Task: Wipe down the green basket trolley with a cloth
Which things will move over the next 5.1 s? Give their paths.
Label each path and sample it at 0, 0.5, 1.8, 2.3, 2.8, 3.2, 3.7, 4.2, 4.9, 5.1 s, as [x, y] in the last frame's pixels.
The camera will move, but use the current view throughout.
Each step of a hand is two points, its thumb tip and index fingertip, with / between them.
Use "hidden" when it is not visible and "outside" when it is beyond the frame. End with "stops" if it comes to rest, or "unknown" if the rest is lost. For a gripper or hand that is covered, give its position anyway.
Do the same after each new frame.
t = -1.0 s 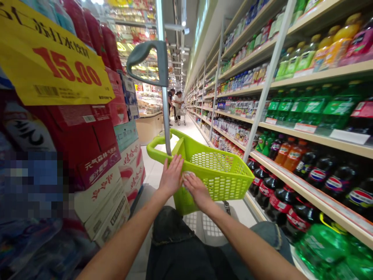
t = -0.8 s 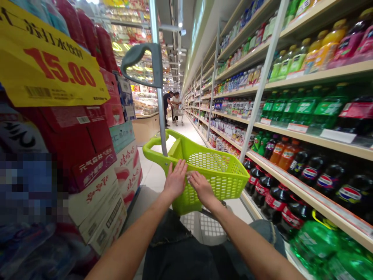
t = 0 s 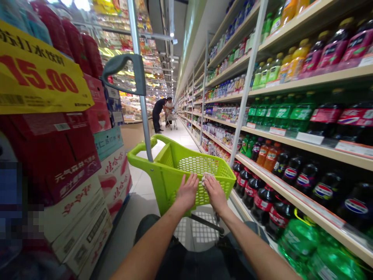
small white cloth: [206, 178] [220, 187] [214, 187] [206, 191] [193, 181] [184, 181] [174, 172] [162, 177] [177, 172] [188, 189]
left hand: [195, 193]/[199, 180] [197, 194]/[202, 181] [198, 196]/[202, 183] [192, 197]/[197, 182] [177, 192]/[183, 178] [167, 194]/[173, 179] [156, 193]/[162, 177] unknown
right hand: [208, 190]/[203, 184] [221, 194]/[216, 187] [216, 193]/[210, 186] [208, 195]/[202, 188] [197, 190]/[191, 182] [189, 190]/[182, 183] [179, 186]/[172, 179] [164, 187]/[159, 180] [179, 186]/[173, 180] [190, 191]/[184, 186]

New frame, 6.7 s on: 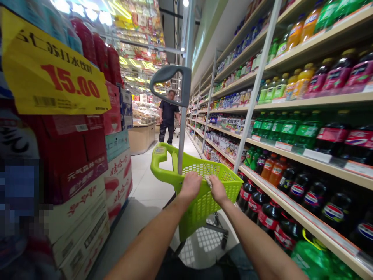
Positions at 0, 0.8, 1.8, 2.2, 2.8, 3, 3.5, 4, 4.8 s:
small white cloth: [209, 180] [223, 123] [221, 174] [226, 175] [229, 173] [210, 168] [211, 168] [207, 168] [204, 166]
left hand: [198, 180]/[200, 181] [206, 183]/[199, 177] [206, 183]/[201, 173] [219, 184]/[211, 174] [205, 184]/[207, 168] [207, 174]/[208, 163] [211, 172]/[210, 169] [207, 176]/[208, 167] [196, 171]/[201, 163]
right hand: [212, 183]/[205, 177] [225, 141]/[218, 132] [226, 180]/[217, 171] [234, 184]/[225, 174] [230, 179]/[222, 168] [216, 178]/[211, 163] [221, 183]/[221, 166] [223, 184]/[221, 168] [222, 183]/[222, 171]

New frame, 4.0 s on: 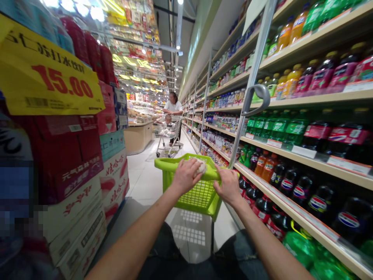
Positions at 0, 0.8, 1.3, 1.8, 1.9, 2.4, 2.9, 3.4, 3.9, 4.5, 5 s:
green basket trolley: [194, 183] [194, 185] [192, 188] [197, 183] [198, 183] [200, 183] [200, 180] [200, 179] [199, 179] [203, 181] [204, 183]
small white cloth: [200, 166] [197, 164] [188, 169] [207, 164] [215, 169] [218, 169] [201, 166] [227, 173] [214, 169] [201, 167] [189, 166]
left hand: [201, 173]/[202, 165] [190, 168]/[194, 161] [207, 171]/[207, 169] [201, 174]/[210, 162] [211, 180]/[220, 169] [208, 175]/[214, 166] [200, 170]/[204, 163] [218, 177]/[225, 171] [204, 172]/[211, 167] [196, 171]/[201, 164] [183, 168]/[188, 162]
right hand: [216, 180]/[214, 165] [215, 179]/[215, 167] [214, 179]/[215, 169] [215, 179]/[213, 170] [216, 180]/[214, 170] [216, 180]/[218, 164] [215, 181]/[220, 161] [231, 175]/[234, 160] [218, 171]/[216, 161] [225, 176]/[222, 166] [224, 177]/[222, 166]

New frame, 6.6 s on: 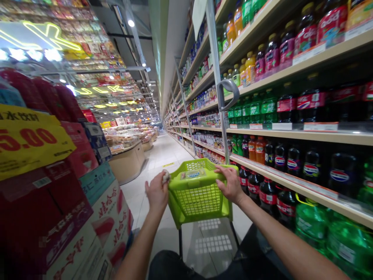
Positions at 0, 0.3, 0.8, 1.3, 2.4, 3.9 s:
small white cloth: [166, 177] [168, 178] [163, 176] hidden [225, 169] [223, 164]
left hand: [164, 182]/[165, 174] [166, 186]/[170, 177] [167, 181]/[171, 173] [194, 186]/[190, 168] [183, 186]/[174, 176] [188, 184]/[179, 175]
right hand: [218, 180]/[214, 167] [218, 181]/[214, 167] [217, 179]/[213, 166] [189, 184]/[187, 169] [226, 169]/[222, 164] [223, 166]/[218, 161]

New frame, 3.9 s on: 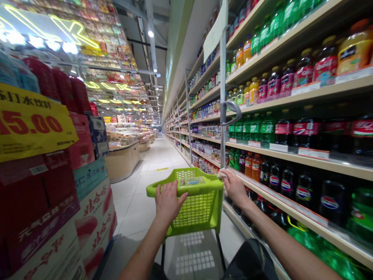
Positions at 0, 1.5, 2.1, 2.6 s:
small white cloth: [222, 177] [198, 181] [222, 175] [224, 172]
right hand: [221, 179]/[217, 172] [204, 186]/[198, 178] [221, 182]/[215, 173] [224, 178]/[218, 170]

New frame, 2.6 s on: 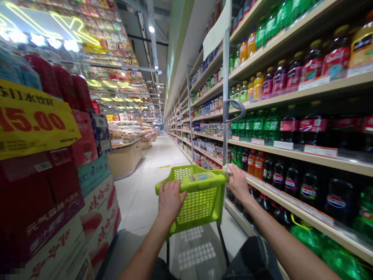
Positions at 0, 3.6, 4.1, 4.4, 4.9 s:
small white cloth: [227, 170] [209, 178] [214, 178] [208, 178] [211, 177]
left hand: [184, 191]/[181, 181] [205, 182]/[209, 173] [212, 181]/[214, 174] [204, 183]/[208, 175] [206, 183]/[210, 175]

